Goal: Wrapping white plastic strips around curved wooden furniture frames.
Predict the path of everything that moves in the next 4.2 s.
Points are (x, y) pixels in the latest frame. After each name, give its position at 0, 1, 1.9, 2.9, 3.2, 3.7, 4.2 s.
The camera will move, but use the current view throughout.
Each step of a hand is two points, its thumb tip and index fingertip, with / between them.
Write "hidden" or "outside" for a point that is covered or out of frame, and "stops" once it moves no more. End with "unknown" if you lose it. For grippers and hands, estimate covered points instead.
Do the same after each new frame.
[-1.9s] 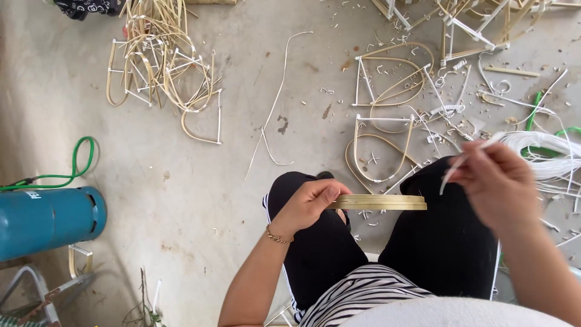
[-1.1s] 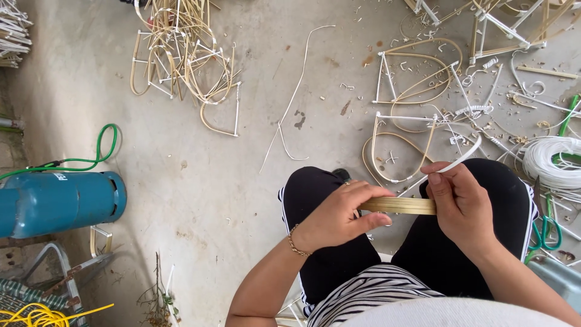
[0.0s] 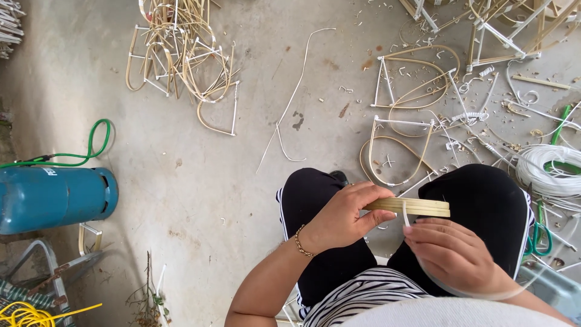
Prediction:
white plastic strip: (420, 262) (446, 276) (394, 206) (446, 160) (434, 142) (396, 238) (445, 174)
right hand: (411, 243)/(422, 239) (395, 230)/(400, 226) (404, 196)/(406, 197) (393, 176)/(405, 190) (449, 118)/(444, 122) (407, 242)/(396, 237) (408, 171)/(404, 172)

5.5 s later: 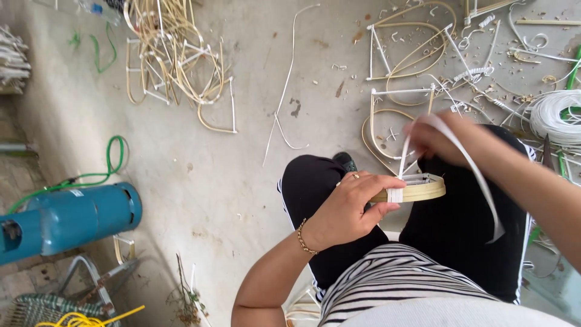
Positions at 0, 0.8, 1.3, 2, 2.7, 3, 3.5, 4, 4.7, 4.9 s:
curved wooden frame with white crossbars: (409, 192) (404, 198) (403, 195) (404, 200) (386, 203) (393, 204) (399, 207) (403, 207) (399, 202) (400, 201)
white plastic strip: (449, 136) (469, 173) (385, 197) (426, 192) (398, 204) (393, 210) (460, 184) (407, 150) (425, 242) (433, 236)
left hand: (396, 210)/(402, 186) (395, 216)/(395, 193) (390, 208)/(394, 188) (389, 218)/(380, 197) (384, 213)/(388, 191) (387, 217)/(394, 198) (392, 224)/(396, 200) (394, 223)/(401, 198) (389, 218)/(396, 196) (393, 220)/(401, 196)
right hand: (419, 124)/(421, 138) (401, 178)/(406, 175) (448, 127)/(447, 135) (366, 181)/(367, 177) (404, 216)/(396, 213) (395, 230)/(387, 232) (437, 192)/(433, 190) (405, 171)/(414, 178) (410, 232)/(409, 223) (414, 216)/(416, 208)

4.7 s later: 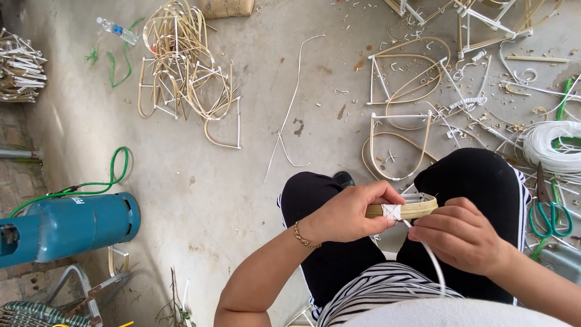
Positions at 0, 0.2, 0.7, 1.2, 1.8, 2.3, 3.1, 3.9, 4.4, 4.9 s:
curved wooden frame with white crossbars: (402, 210) (402, 208) (396, 207) (388, 212) (388, 215) (402, 201) (387, 189) (371, 179) (375, 180) (397, 196)
white plastic strip: (427, 250) (434, 244) (506, 171) (448, 168) (434, 166) (385, 172) (386, 221) (428, 145) (430, 210) (473, 211)
left hand: (391, 224)/(399, 204) (395, 227)/(404, 204) (403, 219)/(391, 198) (413, 229)/(390, 202) (419, 229)/(391, 200) (400, 201)/(378, 181) (377, 203)/(388, 183) (422, 197)/(411, 170) (370, 202)/(374, 170) (385, 209)/(388, 185)
right hand: (412, 240)/(411, 230) (416, 224)/(419, 215) (504, 115)/(501, 108) (408, 195)/(403, 191) (398, 201)/(397, 195) (413, 199)/(417, 188) (391, 211)/(384, 202) (412, 164)/(407, 161) (416, 201)/(407, 188) (442, 219)/(433, 221)

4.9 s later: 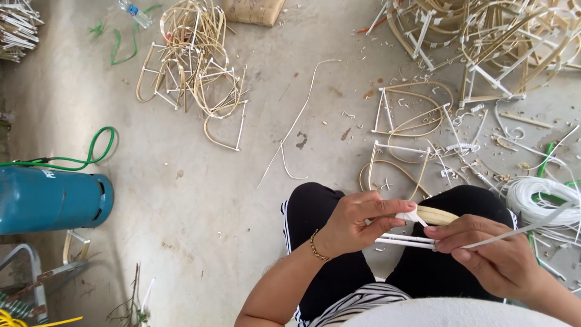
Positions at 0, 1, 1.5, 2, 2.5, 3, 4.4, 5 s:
curved wooden frame with white crossbars: (418, 216) (426, 188) (431, 168) (426, 162) (427, 162) (427, 158) (440, 154) (431, 156)
white plastic strip: (486, 241) (402, 121) (423, 147) (424, 173) (425, 177) (425, 177) (437, 172) (441, 168)
left hand: (403, 227)/(411, 205) (379, 181)/(382, 178) (391, 176)/(396, 171) (406, 180)/(410, 171) (411, 177)/(416, 171) (411, 175)/(414, 169) (403, 172)/(410, 166) (409, 172)/(413, 165)
right hand: (455, 245)/(446, 246) (387, 171)/(381, 163) (450, 163)/(446, 161) (419, 188)/(423, 180) (418, 188)/(418, 180) (419, 182)/(422, 177) (478, 168)/(481, 164) (453, 174)/(441, 168)

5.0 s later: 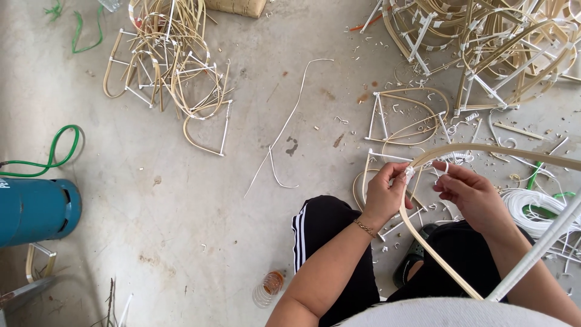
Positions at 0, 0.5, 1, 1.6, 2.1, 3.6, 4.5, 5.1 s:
curved wooden frame with white crossbars: (428, 158) (429, 158) (442, 155) (444, 159) (441, 158) (459, 151) (497, 135) (474, 138)
white plastic strip: (436, 169) (412, 168) (409, 173) (411, 164) (407, 168) (462, 197) (531, 179) (462, 170)
green-handled scissors: hidden hidden hidden hidden hidden (564, 234) (502, 259) (497, 245)
left hand: (406, 175)/(409, 167) (404, 176)/(409, 169) (399, 173)/(404, 168) (400, 172)/(407, 167) (398, 171)/(405, 166) (450, 191)/(465, 199) (489, 161)/(502, 164) (465, 155)/(470, 150)
right hand: (448, 177)/(436, 170) (415, 179)/(415, 171) (427, 174)/(428, 161) (419, 163)/(428, 162) (411, 165)/(419, 157) (512, 224)/(516, 221) (491, 252)/(506, 241) (479, 238)/(493, 224)

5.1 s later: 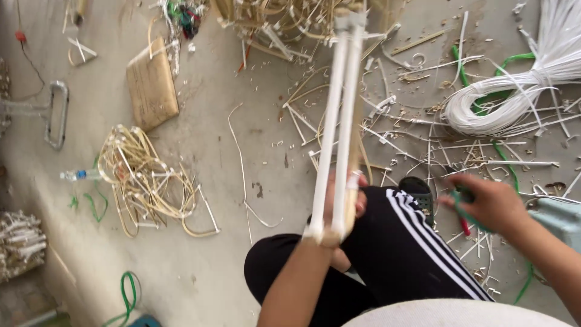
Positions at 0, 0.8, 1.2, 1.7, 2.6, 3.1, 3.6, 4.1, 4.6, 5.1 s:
curved wooden frame with white crossbars: (345, 145) (220, 205) (216, 217) (276, 182) (347, 263) (342, 265) (346, 265) (344, 267) (335, 273) (358, 279)
white plastic strip: (353, 180) (221, 228) (220, 227) (282, 200) hidden hidden hidden hidden hidden hidden
green-handled scissors: (465, 202) (518, 203) (518, 203) (518, 203) hidden hidden hidden hidden hidden hidden
white plastic strip: hidden (381, 151) (382, 136) (298, 167) (341, 203) (332, 201) (348, 208) (404, 229) (397, 277) (328, 214)
left hand: (343, 168)/(353, 154) (229, 229)/(226, 232) (226, 224)/(234, 218) (294, 200)/(306, 201) (323, 277)/(331, 283) (326, 279)/(334, 278) (336, 282)/(336, 273) (337, 282)/(339, 272) (336, 282)/(336, 261) (345, 293)/(338, 274)
right hand: (440, 207)/(450, 183) (402, 176)/(409, 161) (380, 156)/(382, 162) (358, 193)/(352, 190) (350, 235)/(347, 235) (349, 240)/(345, 239) (355, 240)/(351, 237) (356, 289)/(350, 288) (352, 287)/(348, 278) (350, 251)/(358, 257)

